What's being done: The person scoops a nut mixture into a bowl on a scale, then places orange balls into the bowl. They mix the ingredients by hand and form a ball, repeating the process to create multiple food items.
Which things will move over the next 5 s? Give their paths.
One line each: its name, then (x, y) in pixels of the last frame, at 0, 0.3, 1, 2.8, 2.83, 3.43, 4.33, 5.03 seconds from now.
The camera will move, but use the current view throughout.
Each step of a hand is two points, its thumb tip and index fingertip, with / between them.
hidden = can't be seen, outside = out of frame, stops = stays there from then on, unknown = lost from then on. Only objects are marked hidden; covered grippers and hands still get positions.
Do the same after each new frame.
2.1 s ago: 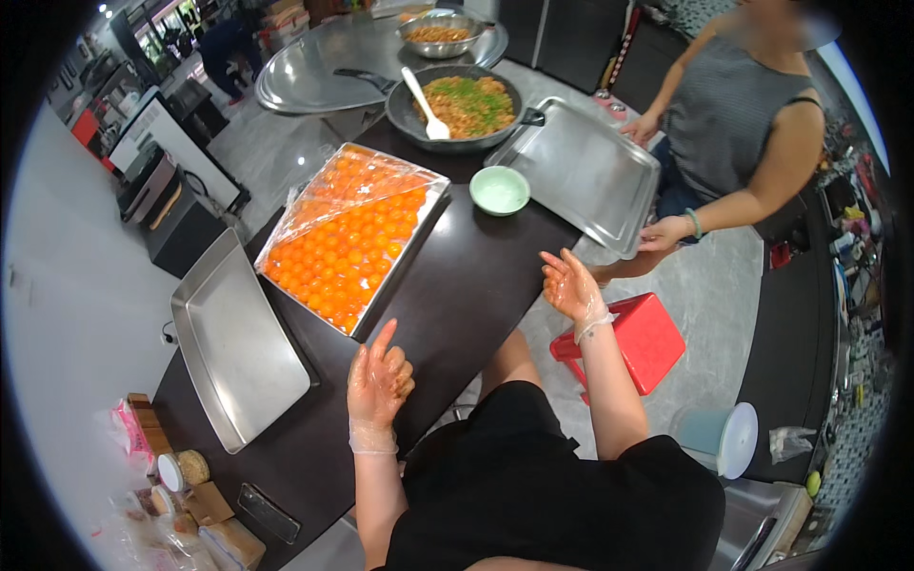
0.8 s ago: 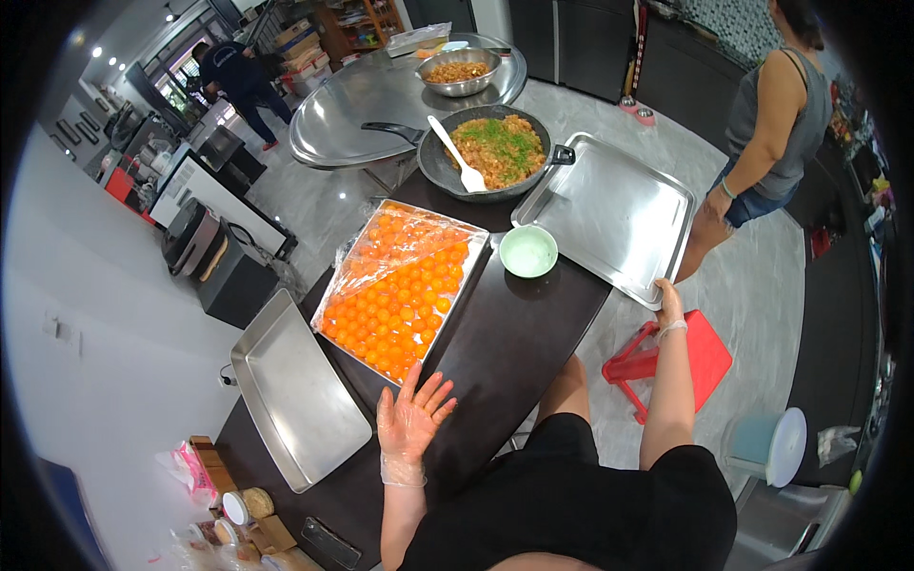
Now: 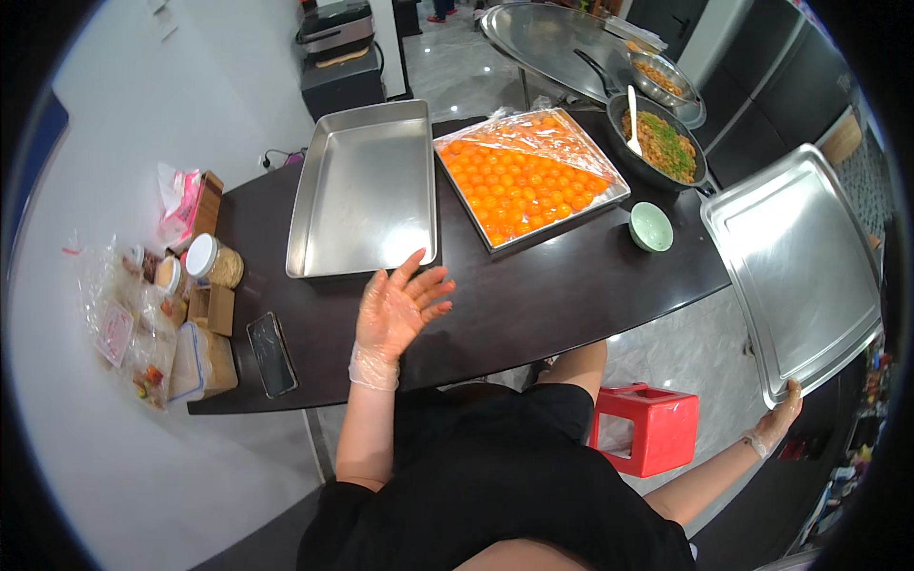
flat steel baking tray: (793, 271) (626, 139) (369, 183) (342, 186) stops
left hand: (376, 270)/(421, 251) (290, 275)/(329, 240) (287, 309)/(321, 272) (455, 265)/(479, 285) (463, 264)/(487, 284) (457, 257)/(479, 268) (465, 243)/(489, 256) (621, 241)/(606, 255)
right hand: (792, 383)/(790, 378) (727, 269)/(722, 263) (468, 216)/(464, 218) (426, 426)/(409, 403) (421, 425)/(405, 402) (446, 311)/(457, 289) (681, 329)/(675, 316) (724, 276)/(716, 282)

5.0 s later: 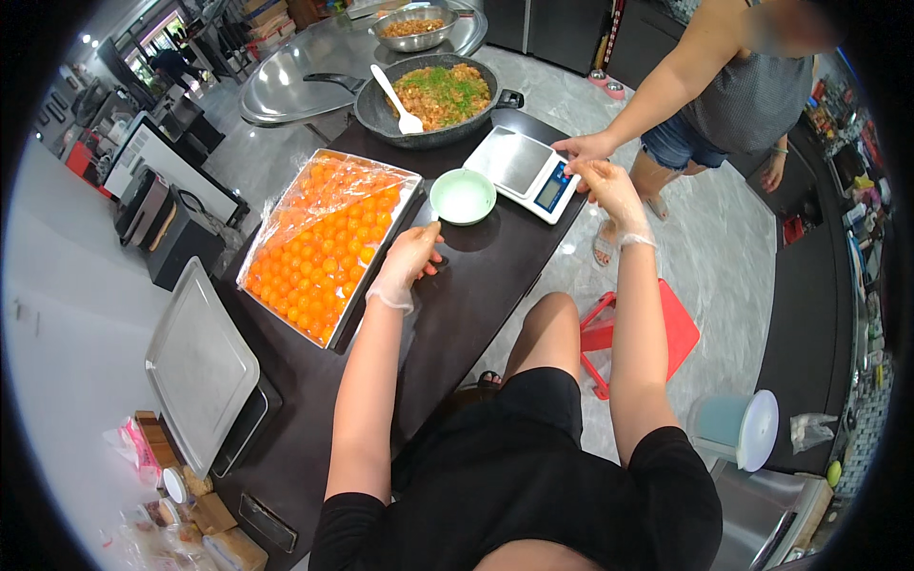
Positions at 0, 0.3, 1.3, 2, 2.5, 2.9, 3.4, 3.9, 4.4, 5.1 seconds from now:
small green bowl: (463, 197) (458, 199) (363, 293) (313, 343) stops
white digital kitchen scale: (523, 173) (519, 175) (459, 294) (409, 354) (409, 354) (409, 354) (412, 356) (363, 358) stops
left hand: (437, 225)/(439, 244) (441, 217)/(444, 237) (362, 314)/(368, 334) (326, 349)/(343, 373) (329, 364)/(344, 383) (357, 381)/(369, 395) (370, 377)/(377, 378) (325, 393)/(334, 400) (310, 414)/(328, 424) (294, 397)/(316, 404)
right hand: (576, 167)/(574, 177) (541, 129)/(548, 133) (463, 251)/(475, 253) (391, 243)/(401, 260) (382, 244)/(388, 259) (389, 253)/(404, 268) (435, 302)/(456, 312) (391, 274)/(417, 277) (451, 133)/(467, 124) (446, 131)/(459, 129)

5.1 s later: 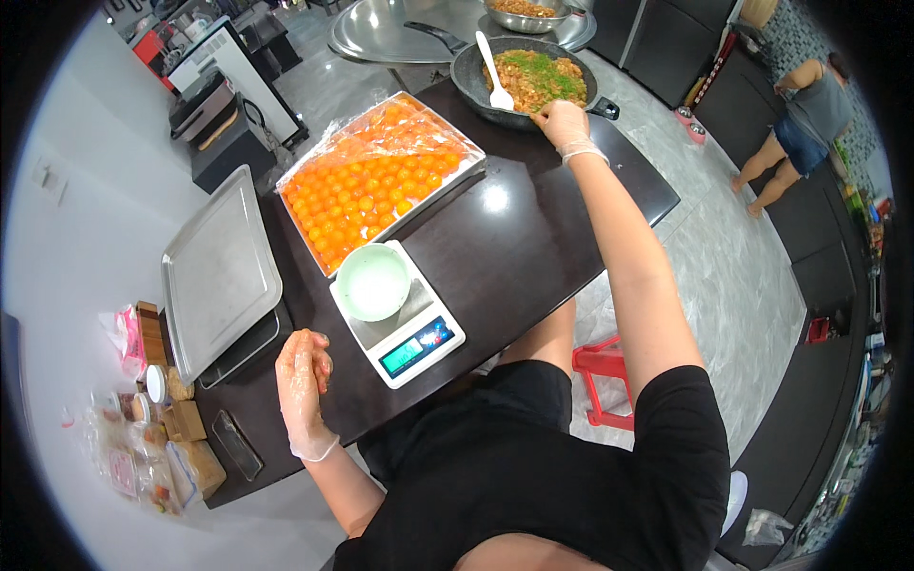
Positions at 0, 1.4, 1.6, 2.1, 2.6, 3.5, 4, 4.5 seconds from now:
steel bowl of nut mixture: (526, 11) (522, 15) (522, 12) (547, 6) (603, 139) (548, 212) (522, 203) (506, 215)
left hand: (309, 332)/(329, 345) (471, 156)/(486, 173) (474, 161)/(488, 177) (496, 176)/(509, 195) (552, 245)/(542, 220) (486, 316)/(483, 292) (545, 323)/(518, 291) (543, 408)/(523, 393)
right hand: (533, 117)/(545, 119) (546, 28)/(549, 29) (551, 13)/(553, 13) outside/(597, 0) (713, 110)/(710, 115) (640, 198)/(642, 221) (617, 191)/(621, 210) (575, 204)/(582, 223)

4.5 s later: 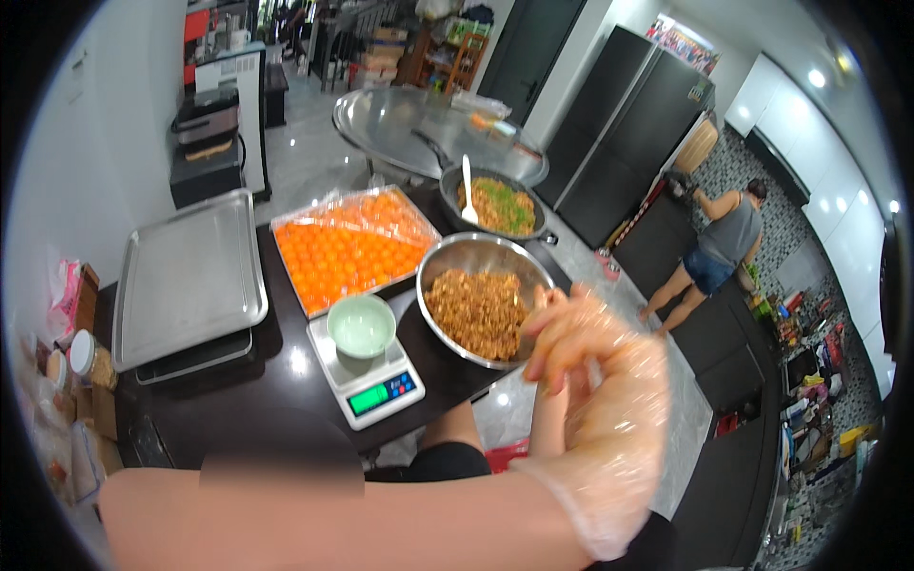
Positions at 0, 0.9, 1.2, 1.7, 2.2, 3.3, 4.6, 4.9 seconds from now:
left hand: (572, 353)/(564, 337) (533, 348)/(528, 316) (541, 362)/(541, 334) (422, 403)/(416, 388) (129, 425)/(151, 419) unknown
right hand: (539, 296)/(541, 312) (529, 299)/(530, 317) (541, 299)/(542, 317) (522, 300)/(523, 316) (326, 278)/(321, 300) (263, 384)/(266, 409) (248, 374)/(247, 398) (238, 382)/(242, 405)

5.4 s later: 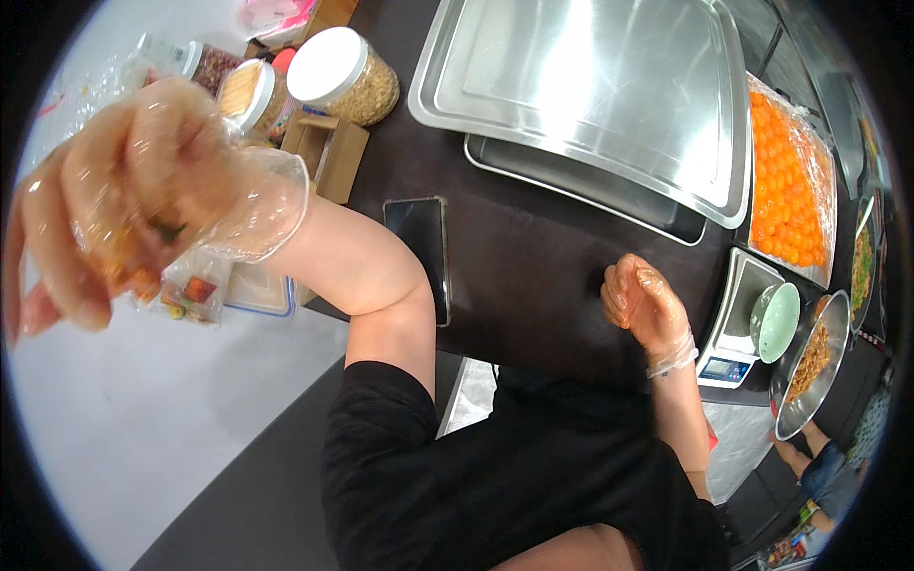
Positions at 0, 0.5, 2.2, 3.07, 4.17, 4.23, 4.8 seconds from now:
left hand: (42, 320)/(65, 315) (95, 65)/(127, 31) (133, 15)/outside (103, 47)/(123, 25) unknown
right hand: (644, 268)/(629, 290) (665, 260)/(645, 283) (659, 257)/(639, 282) (659, 258)/(638, 284) (658, 267)/(638, 292) (655, 272)/(636, 298) (741, 385)/(720, 391)

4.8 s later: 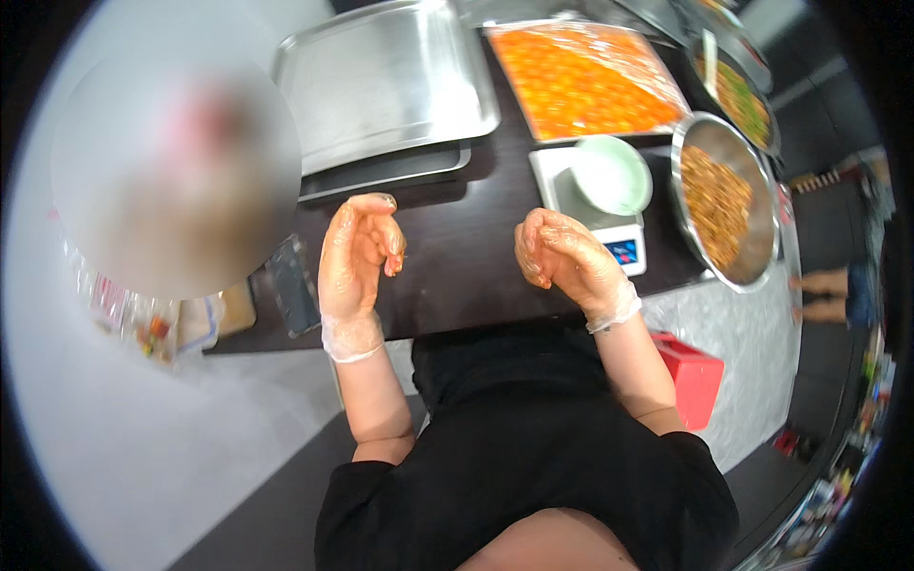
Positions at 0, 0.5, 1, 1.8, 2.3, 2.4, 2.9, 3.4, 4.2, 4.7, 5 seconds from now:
ball of nut mixture: hidden hidden hidden (744, 209) (743, 184) (738, 178) (735, 190) (725, 181) (733, 182) (671, 136) (615, 178)
left hand: (336, 212)/(389, 207) (561, 138)/(577, 158) (616, 194)/(626, 208) (680, 221)/(695, 180) (754, 153)/(752, 166) (751, 151)/(750, 161) (734, 143)/(746, 180) (731, 151)/(739, 163) (732, 144)/(741, 162) (698, 122)/(688, 124) (620, 194)/(622, 165)
right hand: (549, 225)/(542, 248) (736, 232)/(758, 212) (695, 239)/(711, 187) (736, 208)/(735, 195) (756, 182)/(751, 159) (742, 177)/(742, 157) (732, 184)/(752, 173) (745, 169)/(738, 169) (747, 163)/(742, 169) (779, 192)/(768, 181) (744, 224)/(736, 225)

